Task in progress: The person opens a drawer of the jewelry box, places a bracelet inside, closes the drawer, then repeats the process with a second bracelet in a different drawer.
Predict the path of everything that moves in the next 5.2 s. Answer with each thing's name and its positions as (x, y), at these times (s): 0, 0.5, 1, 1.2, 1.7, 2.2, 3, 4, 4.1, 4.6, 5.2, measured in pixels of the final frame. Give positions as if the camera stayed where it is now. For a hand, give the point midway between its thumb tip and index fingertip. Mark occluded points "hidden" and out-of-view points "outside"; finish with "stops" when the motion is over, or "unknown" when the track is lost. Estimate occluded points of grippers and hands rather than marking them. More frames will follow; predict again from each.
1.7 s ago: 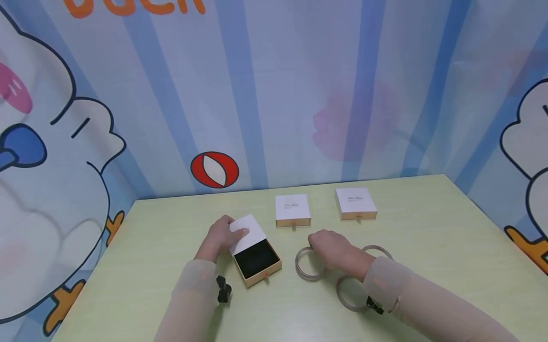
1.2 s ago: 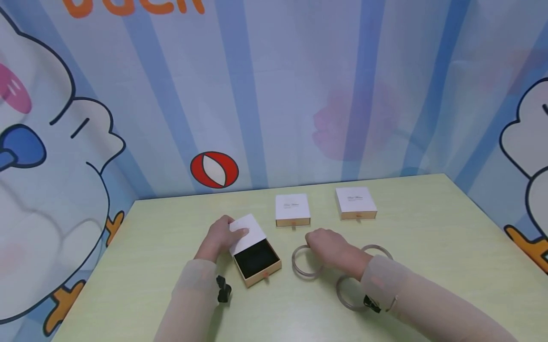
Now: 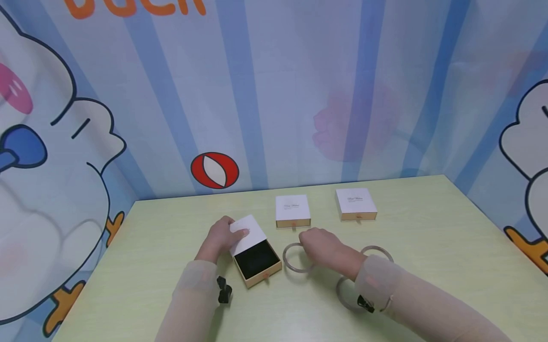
gray bangle bracelet: (298, 257) (295, 256) (288, 256) (286, 256) (279, 258) (274, 259) (270, 262) (268, 264) (267, 264) (265, 263) (262, 262)
right hand: (305, 243) (302, 244) (296, 244) (294, 243) (287, 244) (282, 245) (279, 244) (278, 249) (278, 249) (274, 247) (269, 245)

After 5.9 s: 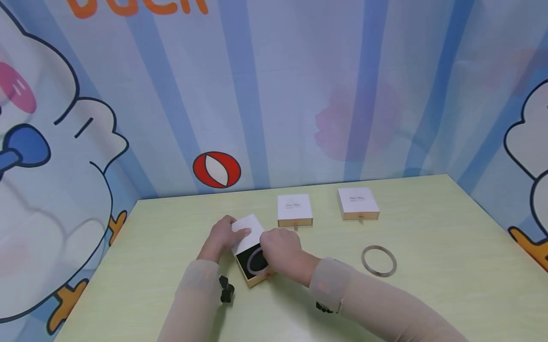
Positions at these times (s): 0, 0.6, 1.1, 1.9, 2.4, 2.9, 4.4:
right hand: (267, 244) (268, 243) (267, 246) (267, 248) (267, 248) (267, 250) (269, 264)

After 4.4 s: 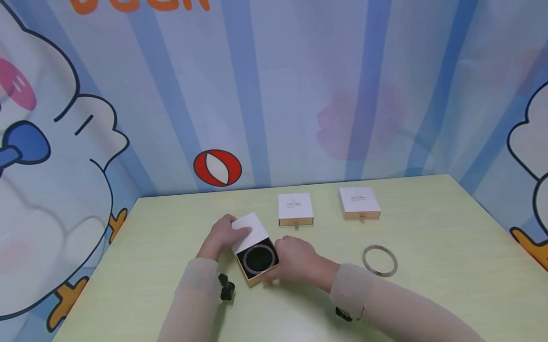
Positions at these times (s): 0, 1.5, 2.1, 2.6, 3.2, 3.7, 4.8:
right hand: (270, 263) (261, 247) (262, 249) (262, 250) (262, 249) (261, 247) (265, 241)

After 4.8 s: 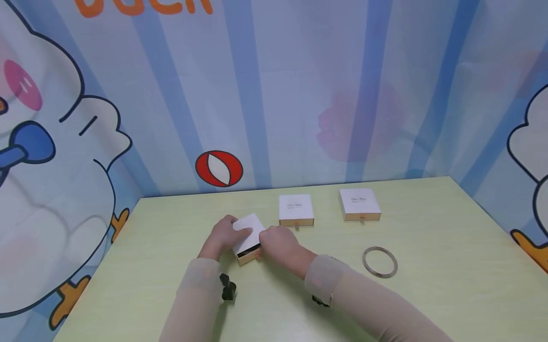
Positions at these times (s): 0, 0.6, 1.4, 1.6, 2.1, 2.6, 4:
left hand: (246, 222) (245, 222) (246, 222) (245, 222) (246, 222) (244, 220) (251, 237)

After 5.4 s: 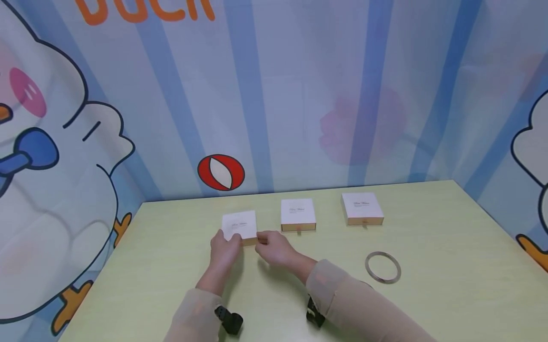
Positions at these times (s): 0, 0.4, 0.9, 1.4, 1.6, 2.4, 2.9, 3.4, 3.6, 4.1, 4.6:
left hand: (231, 229) (231, 225) (230, 222) (230, 222) (231, 221) (241, 217) (257, 216) (269, 218) (274, 218) (281, 219) (285, 220)
right hand: (257, 234) (257, 232) (255, 229) (255, 229) (256, 228) (268, 221) (279, 215) (291, 211) (297, 210) (305, 214) (307, 216)

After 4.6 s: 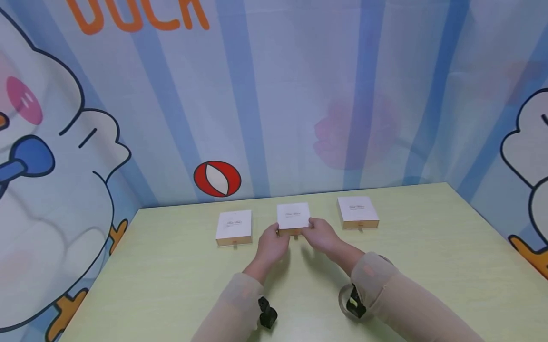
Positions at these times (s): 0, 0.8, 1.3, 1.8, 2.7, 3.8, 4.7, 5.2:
right hand: (303, 220) (306, 221) (307, 222) (308, 230) (300, 242) (303, 243) (305, 245) (306, 247)

